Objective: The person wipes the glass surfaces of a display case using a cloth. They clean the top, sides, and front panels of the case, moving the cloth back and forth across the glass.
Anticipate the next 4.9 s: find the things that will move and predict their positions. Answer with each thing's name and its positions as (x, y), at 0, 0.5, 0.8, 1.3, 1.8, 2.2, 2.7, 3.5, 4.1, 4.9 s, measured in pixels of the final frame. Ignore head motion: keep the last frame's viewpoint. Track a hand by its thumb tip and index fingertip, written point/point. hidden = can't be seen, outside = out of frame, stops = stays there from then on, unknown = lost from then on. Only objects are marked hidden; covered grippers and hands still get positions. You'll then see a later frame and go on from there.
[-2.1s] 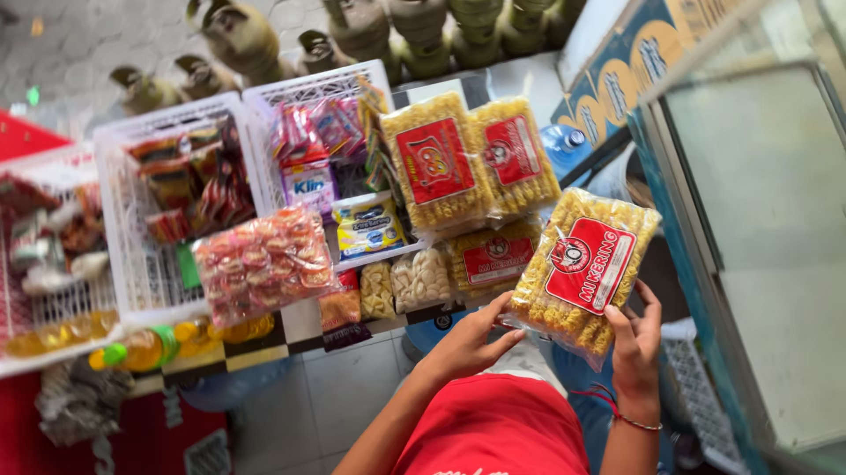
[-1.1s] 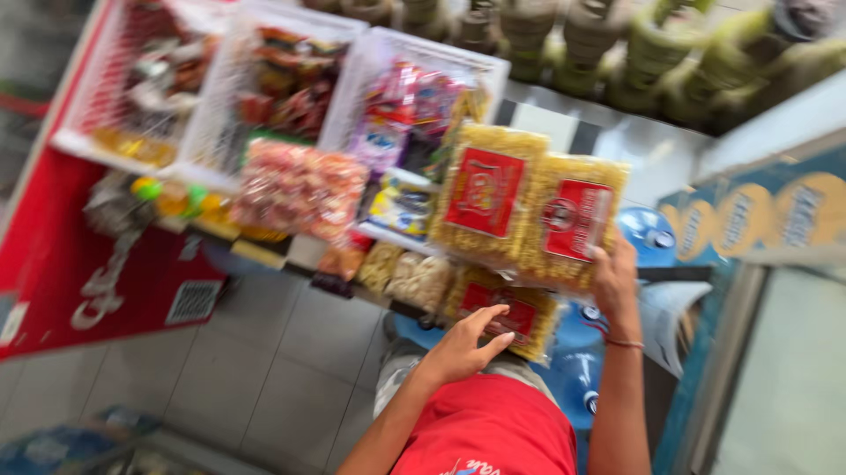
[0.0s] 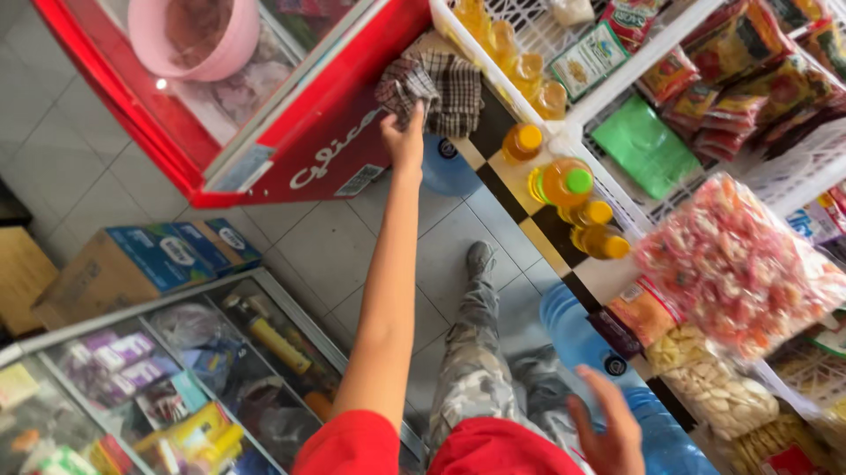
black and white checkered cloth: (428, 92) (435, 178) (515, 426) outside outside outside outside hidden outside hidden
left hand: (420, 107)/(397, 113) (404, 190)/(407, 190) (449, 367)/(459, 364) outside outside outside outside outside outside outside
right hand: (576, 401)/(590, 376) (543, 435)/(560, 414) (519, 456)/(546, 427) outside outside outside outside outside outside outside

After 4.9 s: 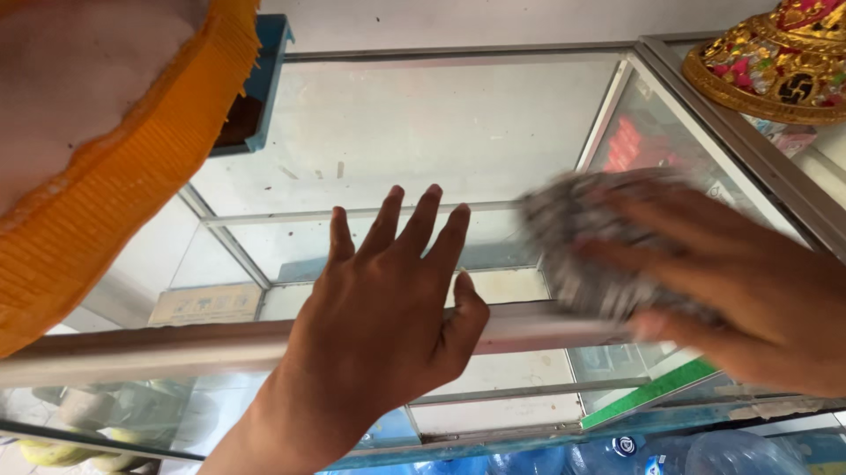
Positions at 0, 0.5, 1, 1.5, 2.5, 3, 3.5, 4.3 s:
black and white checkered cloth: (611, 245) (601, 309) (552, 295) (335, 345) outside (58, 447) (333, 377) outside
left hand: (454, 290)/(447, 219) (448, 299)/(446, 242) (302, 359)/(301, 285) (227, 399)/(210, 348) outside outside/(59, 472) (391, 393)/(355, 373) (91, 387)/outside
right hand: (633, 322)/(586, 241) (566, 444)/(545, 360) (523, 335)/(541, 255) (322, 394)/(300, 311) outside outside/(32, 467) (421, 462)/(394, 414) (234, 460)/(196, 389)

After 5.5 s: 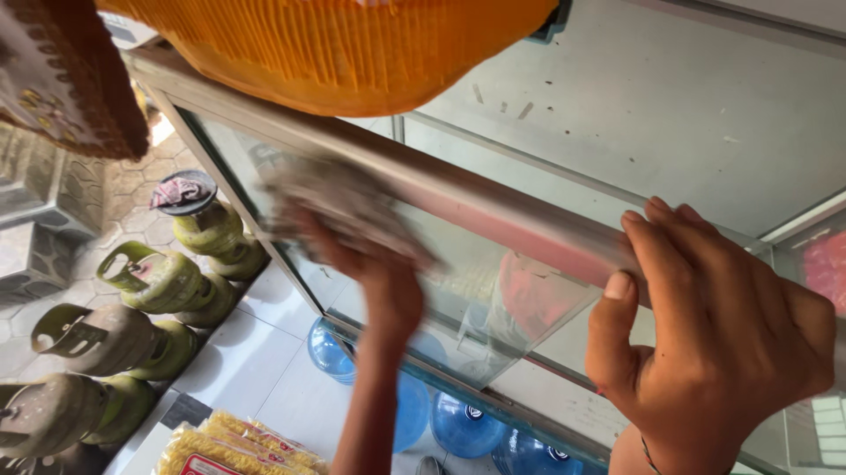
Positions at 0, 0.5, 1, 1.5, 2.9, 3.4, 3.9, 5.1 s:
black and white checkered cloth: (346, 211) (363, 201) (367, 183) (388, 264) (514, 326) (417, 282) (322, 227) (470, 288)
left hand: (378, 243)/(308, 220) (434, 254)/(387, 223) (427, 235)/(389, 181) (438, 288)/(395, 248) (548, 357)/(552, 339) (456, 305)/(445, 275) (384, 252)/(340, 223) (500, 327)/(494, 315)
right hand: (641, 266)/(646, 236) (546, 302)/(657, 216) (507, 351)/(627, 220) (473, 301)/(576, 214) unknown

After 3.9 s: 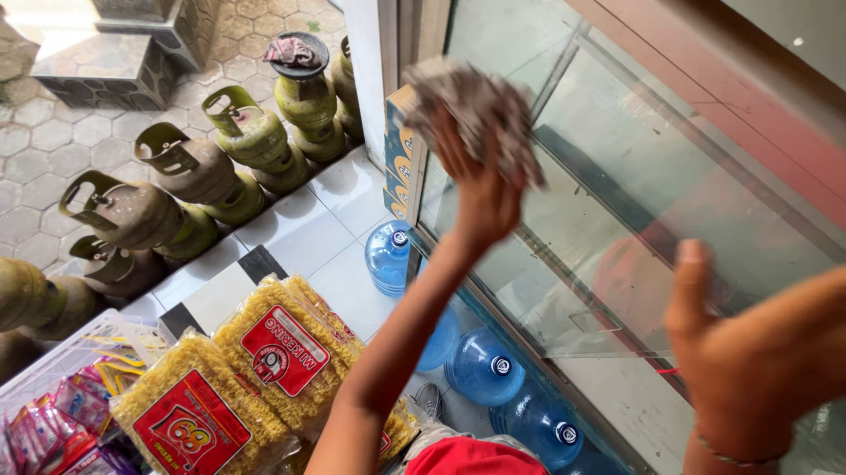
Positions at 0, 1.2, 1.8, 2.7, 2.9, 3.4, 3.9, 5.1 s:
black and white checkered cloth: (472, 119) (588, 242) outside outside outside outside outside outside
left hand: (522, 170)/(495, 121) (602, 292)/(603, 278) outside outside outside outside outside outside
right hand: (686, 271)/outside (643, 318)/(699, 277) outside outside outside outside outside outside

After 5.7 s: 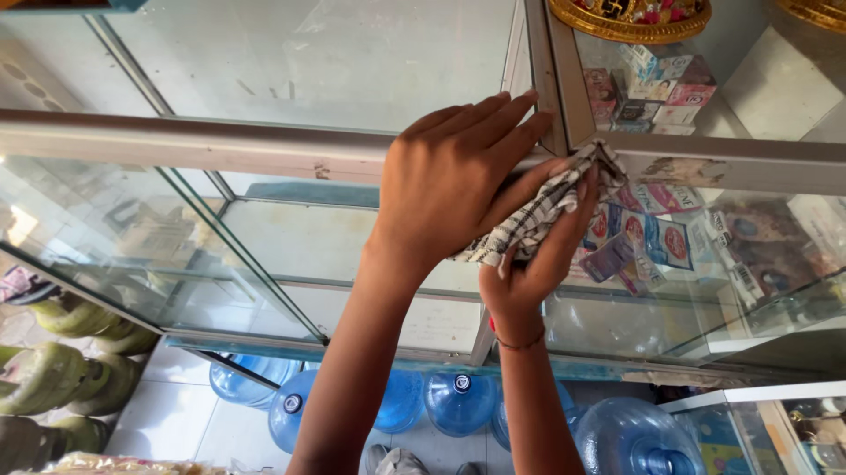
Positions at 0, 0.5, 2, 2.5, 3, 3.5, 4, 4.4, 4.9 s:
black and white checkered cloth: (542, 211) (475, 331) (493, 304) (478, 323) (529, 278) (475, 343) (494, 310) (472, 354) (528, 303)
left hand: (569, 169)/(543, 114) (562, 173)/(538, 124) (552, 198)/(527, 130) (555, 202)/(528, 131) (558, 196)/(532, 134) (549, 186)/(528, 131) (550, 191)/(530, 136) (538, 253)/(531, 196) (533, 278)/(533, 235)
right hand: (506, 245)/(577, 206) (477, 341)/(507, 317) (504, 309)/(535, 275) (490, 319)/(522, 291) (507, 280)/(554, 256) (474, 327)/(508, 302) (475, 319)/(521, 298) (467, 362)/(501, 336) (460, 317)/(519, 291)

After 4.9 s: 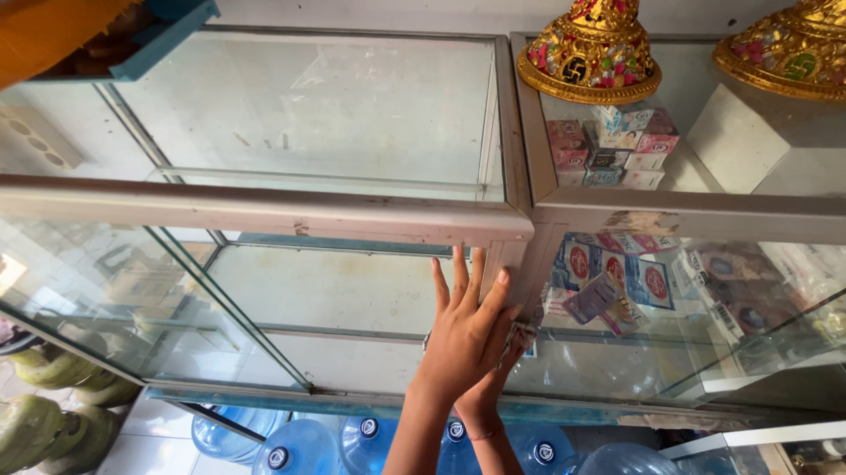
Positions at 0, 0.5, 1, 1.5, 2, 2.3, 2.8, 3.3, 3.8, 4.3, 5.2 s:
black and white checkered cloth: (509, 336) (499, 306) (486, 350) (486, 291) (479, 350) (496, 286) (485, 348) (479, 379) (440, 330) (365, 271) (322, 267)
left hand: (509, 311)/(505, 270) (484, 330)/(473, 275) (480, 336)/(466, 285) (471, 338)/(462, 292) (488, 344)/(475, 293) (483, 354)/(466, 302) (493, 340)/(477, 297) (470, 343)/(465, 309) (345, 328)/(339, 308) (330, 265)/(334, 230) (288, 290)/(286, 264)
right hand: (444, 352)/(499, 325) (452, 336)/(501, 301) (446, 369)/(482, 349) (458, 320)/(513, 285) (453, 366)/(493, 338) (468, 314)/(523, 283) (461, 367)/(492, 340) (461, 385)/(490, 359) (434, 337)/(446, 309) (349, 273)/(364, 242) (312, 282)/(317, 255)

